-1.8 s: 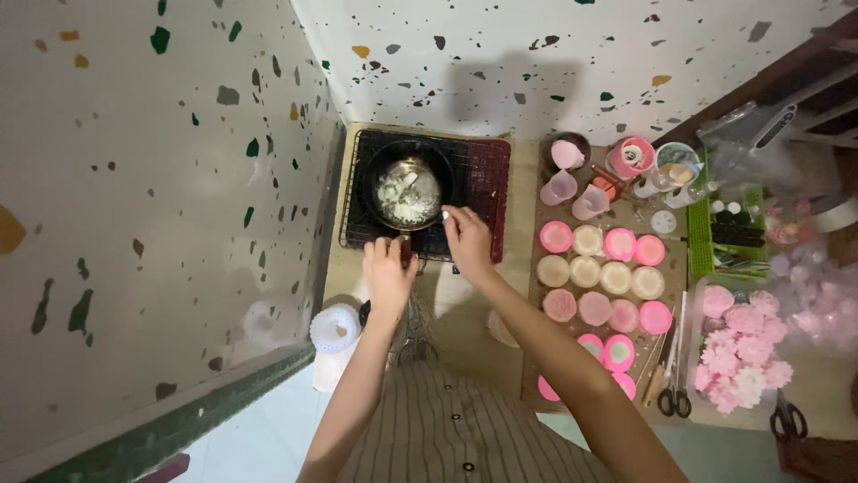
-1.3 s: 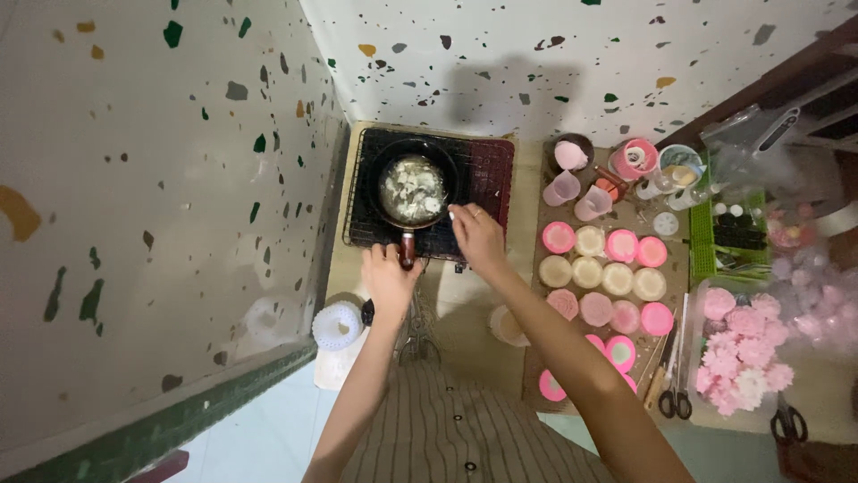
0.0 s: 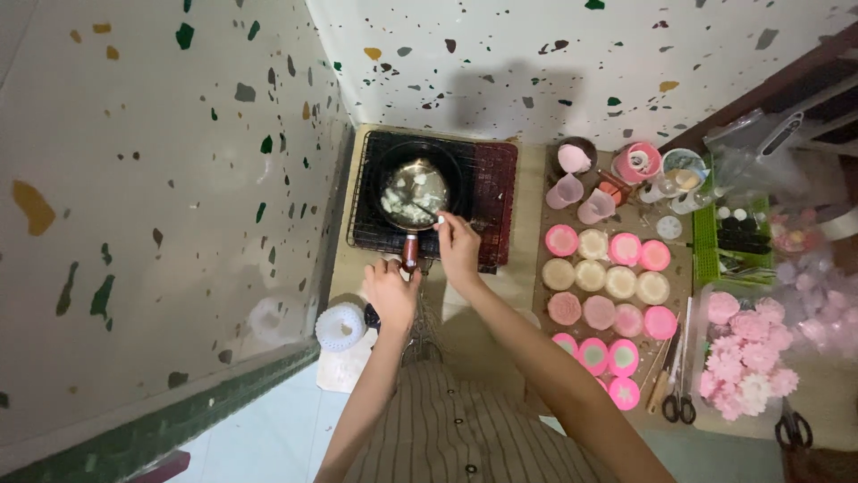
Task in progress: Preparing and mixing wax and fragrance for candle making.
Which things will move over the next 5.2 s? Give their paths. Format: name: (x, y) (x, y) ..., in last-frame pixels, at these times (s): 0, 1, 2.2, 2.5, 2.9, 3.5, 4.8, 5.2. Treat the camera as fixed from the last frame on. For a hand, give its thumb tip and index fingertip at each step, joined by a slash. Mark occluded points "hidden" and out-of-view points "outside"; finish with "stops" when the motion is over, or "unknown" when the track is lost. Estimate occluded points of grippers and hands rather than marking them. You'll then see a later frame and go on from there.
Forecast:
metal spoon: (426, 211) (429, 217) (425, 222) (439, 192) (440, 207) (451, 208) (434, 196) (429, 176)
left hand: (418, 273)/(399, 267) (415, 274)/(398, 268) (415, 271)/(399, 268) (415, 271)/(399, 269) (415, 275)/(400, 271) (417, 286)/(400, 279) (414, 302)/(407, 295) (415, 302)/(408, 296)
right hand: (444, 221)/(440, 213) (446, 229)/(443, 219) (441, 235)/(438, 226) (455, 207)/(453, 195) (461, 225)/(458, 212) (475, 216)/(470, 209) (457, 190)/(454, 187) (450, 180)/(446, 174)

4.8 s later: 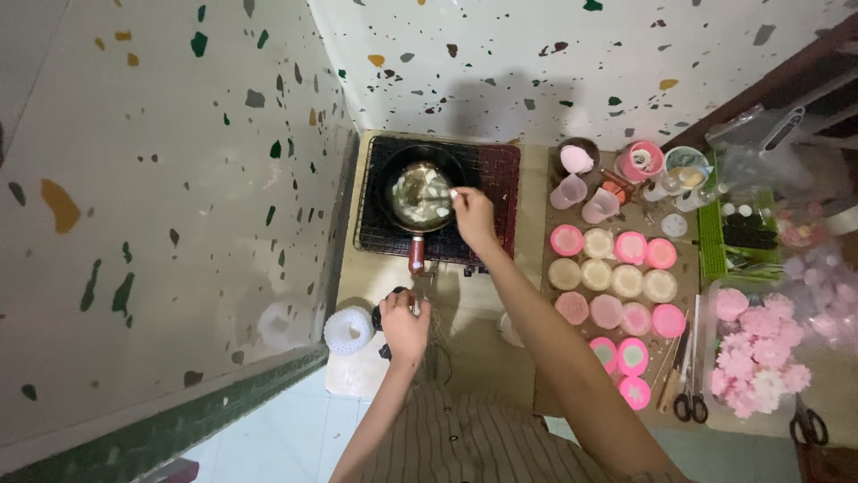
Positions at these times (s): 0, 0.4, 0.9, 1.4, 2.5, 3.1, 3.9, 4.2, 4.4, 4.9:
small black saucepan with reddish-brown handle: (421, 192) (421, 192) (422, 190) (416, 172) (419, 186) stops
metal spoon: (440, 197) (434, 177) (446, 187) (466, 175) (444, 182) (455, 195) (449, 190) (456, 189) (428, 203) (417, 199)
left hand: (422, 302)/(415, 296) (424, 302)/(416, 297) (431, 257)/(419, 257) (418, 234)/(411, 243) (418, 242)/(408, 247) (491, 292)/(477, 295) (500, 282)/(488, 270) (491, 290)/(480, 281) (483, 303)/(474, 296) (461, 324)/(454, 321)
right hand: (463, 191)/(459, 188) (455, 181)/(452, 175) (464, 188)/(462, 183) (495, 178)/(491, 172) (459, 192)/(457, 183) (480, 214)/(473, 204) (470, 224)/(465, 208) (467, 209)/(465, 198) (444, 210)/(441, 203) (438, 207)/(433, 202)

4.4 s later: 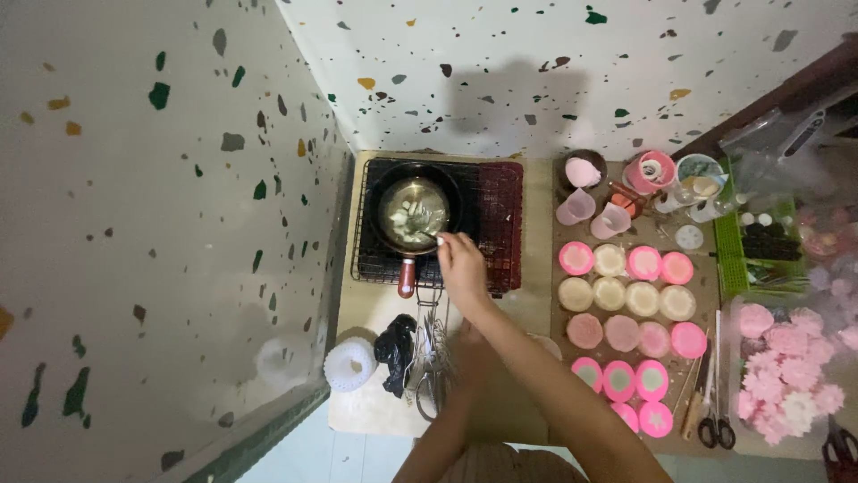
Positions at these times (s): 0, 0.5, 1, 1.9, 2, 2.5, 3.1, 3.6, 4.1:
metal spoon: (429, 233) (418, 228) (444, 244) (548, 363) (539, 363) (537, 360) (537, 355) (538, 356) (539, 364)
left hand: (492, 331)/(481, 324) (469, 359)/(462, 356) (469, 363)/(461, 355) (478, 375)/(484, 361) (479, 375)/(485, 362) (452, 355)/(455, 344) (427, 335)/(428, 327) (407, 314)/(405, 311) (416, 272)/(412, 274)
right hand: (446, 240)/(443, 233) (440, 236)/(435, 231) (462, 271)/(460, 256) (550, 373)/(548, 358) (545, 369)/(544, 357) (541, 362)/(544, 358) (538, 360)/(539, 355) (536, 358)/(540, 353) (545, 364)/(544, 358)

